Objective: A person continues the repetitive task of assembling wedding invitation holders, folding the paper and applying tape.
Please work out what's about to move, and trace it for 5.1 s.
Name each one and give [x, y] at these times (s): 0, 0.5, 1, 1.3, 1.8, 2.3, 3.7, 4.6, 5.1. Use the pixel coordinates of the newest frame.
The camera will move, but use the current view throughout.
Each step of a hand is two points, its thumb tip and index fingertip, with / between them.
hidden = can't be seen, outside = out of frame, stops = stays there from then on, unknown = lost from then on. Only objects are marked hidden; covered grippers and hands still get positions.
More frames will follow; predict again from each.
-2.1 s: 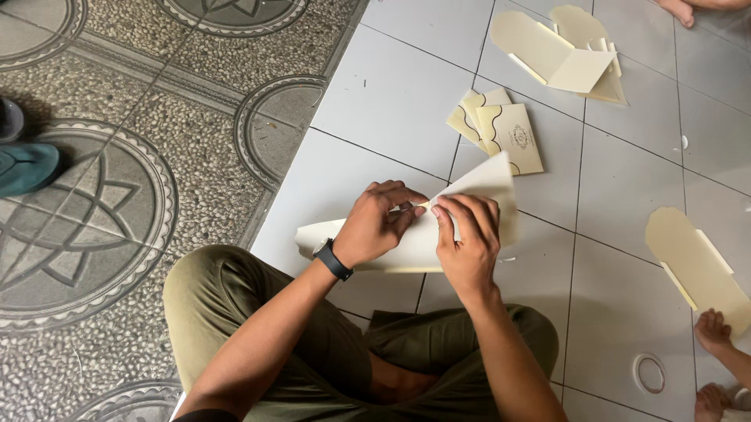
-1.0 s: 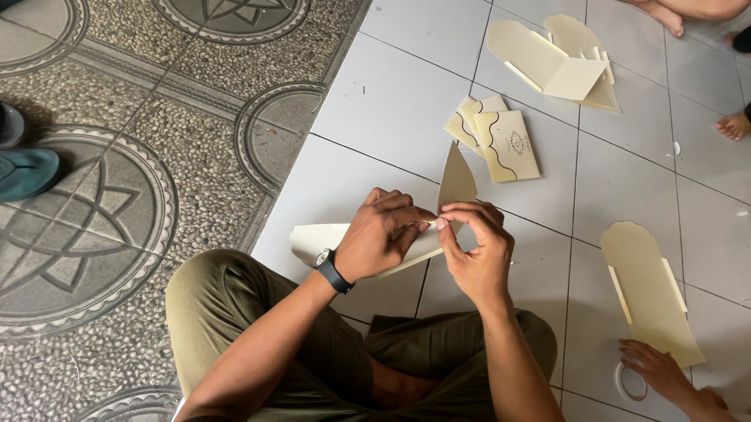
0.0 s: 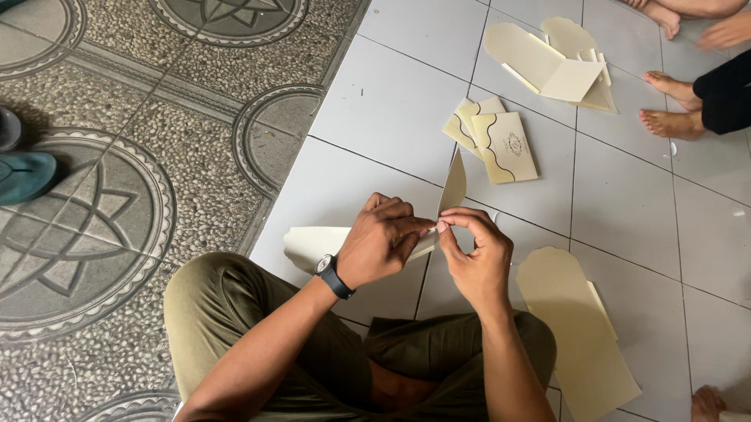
right hand: [443, 222]/[442, 223] [449, 222]/[445, 224] [448, 228]/[446, 226] [446, 228]/[446, 226] [448, 229]/[446, 227] stops

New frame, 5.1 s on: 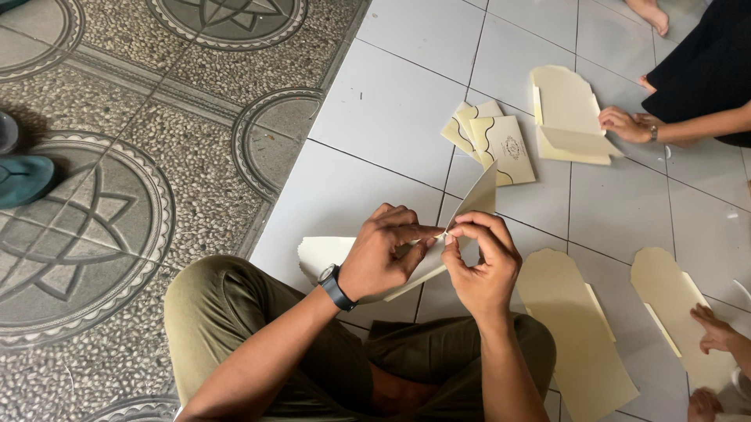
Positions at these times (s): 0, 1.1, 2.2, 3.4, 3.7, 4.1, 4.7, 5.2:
cream invitation holder with scalloped dark trim: [413, 252] [404, 239] [407, 235] [390, 227] [383, 235] [378, 226] [373, 222] [367, 220]
white tape backing strip: [445, 236] [447, 233] [444, 184] [495, 234] stops
left hand: [429, 242]/[443, 240] [429, 239]/[437, 238] [404, 211]/[412, 203] [380, 180]/[375, 167] [418, 266]/[406, 224] [400, 267]/[407, 255] [396, 269]/[410, 254] [392, 247]/[398, 227]
right hand: [453, 234]/[453, 236] [456, 237]/[452, 236] [449, 192]/[477, 173] [434, 237]/[439, 237] [424, 242]/[428, 244] [431, 248]/[438, 241] [422, 252]/[427, 250] [412, 257]/[425, 241]

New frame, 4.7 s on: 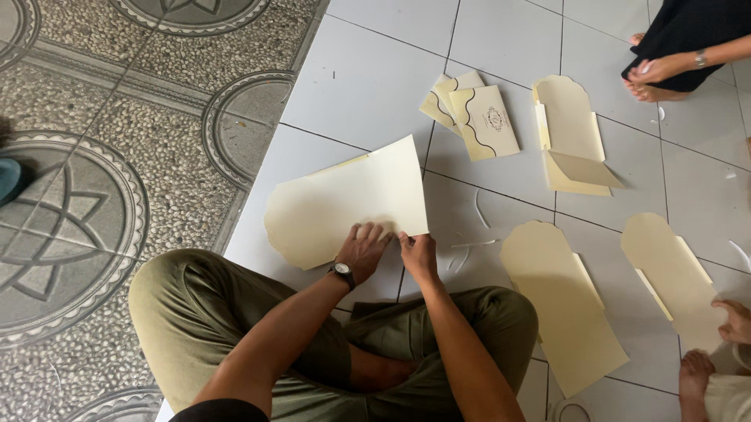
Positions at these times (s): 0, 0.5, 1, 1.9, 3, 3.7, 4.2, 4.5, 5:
cream invitation holder with scalloped dark trim: [350, 205] [345, 203] [347, 214] [332, 222] [338, 232] stops
left hand: [376, 251]/[390, 236] [373, 229]/[377, 208] [354, 164]/[364, 159] [351, 170]/[361, 169] [325, 184]/[349, 176] [327, 190]/[347, 178] [324, 191]/[353, 184] [327, 189]/[351, 186] [321, 192]/[344, 189]
right hand: [401, 232]/[407, 230] [391, 238]/[404, 221] [392, 240]/[395, 238] [396, 247]/[380, 223] [402, 235]/[388, 210] [397, 240]/[385, 214] [399, 239]/[383, 210] [394, 237]/[381, 212] [394, 246]/[383, 213]

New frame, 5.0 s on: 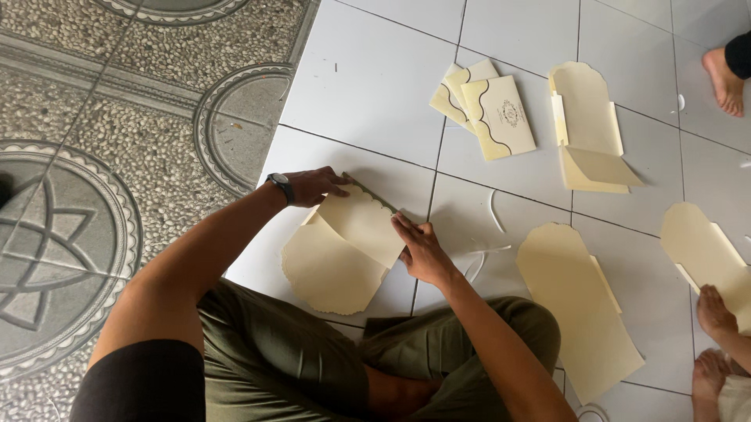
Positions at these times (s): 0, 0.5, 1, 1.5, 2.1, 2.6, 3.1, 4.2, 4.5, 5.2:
left hand: [324, 198]/[347, 194] [322, 199]/[337, 199] [317, 200]/[329, 200] [314, 209]/[328, 202] stops
right hand: [403, 255]/[390, 221] [401, 258]/[391, 222] [401, 257]/[390, 222] [402, 257]/[385, 230] [392, 266]/[382, 241] [389, 265]/[384, 241] [381, 268]/[384, 239] [379, 273]/[379, 241] [379, 273]/[378, 243] [383, 267]/[381, 246]

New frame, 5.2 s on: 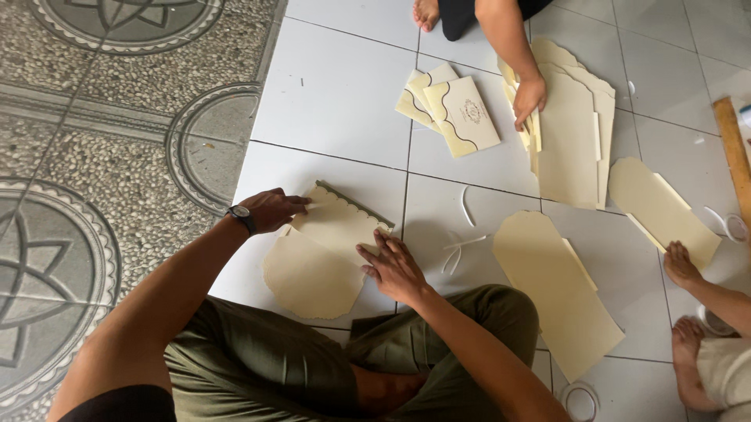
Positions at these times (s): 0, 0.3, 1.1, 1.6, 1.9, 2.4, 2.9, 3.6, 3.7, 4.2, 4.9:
small stack of unfolded cream holder blanks: hidden hidden [548, 128] [545, 120] [542, 124] [575, 162] [551, 282] [512, 265] [506, 254] [513, 261] [513, 261]
left hand: [288, 220]/[301, 214] [279, 215]/[300, 214] [290, 231]/[307, 199] [285, 231]/[307, 199] [281, 232]/[304, 201] [288, 231]/[309, 200] [308, 215]/[337, 198] [334, 238]/[353, 208] [341, 242]/[353, 209] [339, 249]/[342, 193] [297, 209]/[277, 166]
right hand: [362, 268]/[358, 248] [365, 266]/[358, 245] [544, 179]/[554, 190] [564, 202]/[555, 191] [543, 169]/[555, 179] [577, 203]/[580, 210] [552, 356]/[563, 364] [520, 342]/[514, 331] [534, 341]/[523, 334] [350, 234]/[345, 210] [358, 255]/[373, 221]

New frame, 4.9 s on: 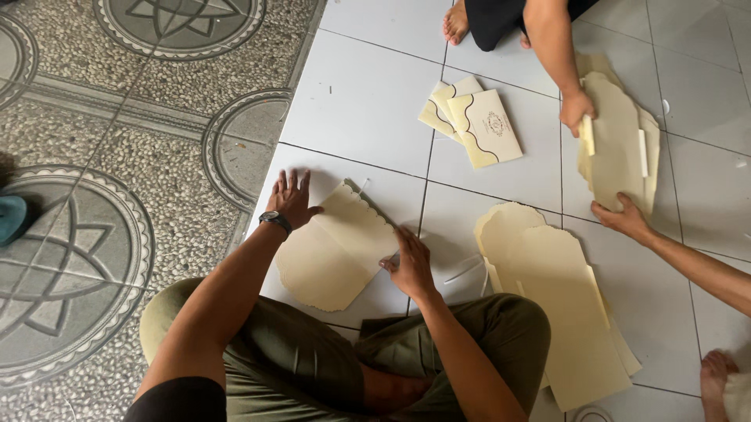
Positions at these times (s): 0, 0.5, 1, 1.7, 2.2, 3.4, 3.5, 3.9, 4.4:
cream invitation holder with scalloped dark trim: [338, 246] [347, 247] [356, 237] [369, 202] [368, 226] [355, 247] [359, 251] [356, 242] [357, 240]
white tape backing strip: [364, 186] [364, 186] [398, 237] [387, 251] [333, 288] stops
left hand: [322, 214]/[307, 172] [338, 213]/[331, 205] [361, 202]/[362, 184] [346, 218]/[337, 192] [342, 211]/[345, 199] [339, 211]/[347, 190] [349, 217]/[360, 195] [356, 201]/[348, 209] [346, 187]/[345, 200]
right hand: [378, 262]/[394, 230] [403, 240]/[408, 235] [409, 233]/[411, 226] [404, 240]/[409, 235] [407, 232]/[413, 228] [404, 232]/[398, 225] [390, 240]/[388, 224] [392, 238]/[395, 244] [414, 233]/[412, 235]

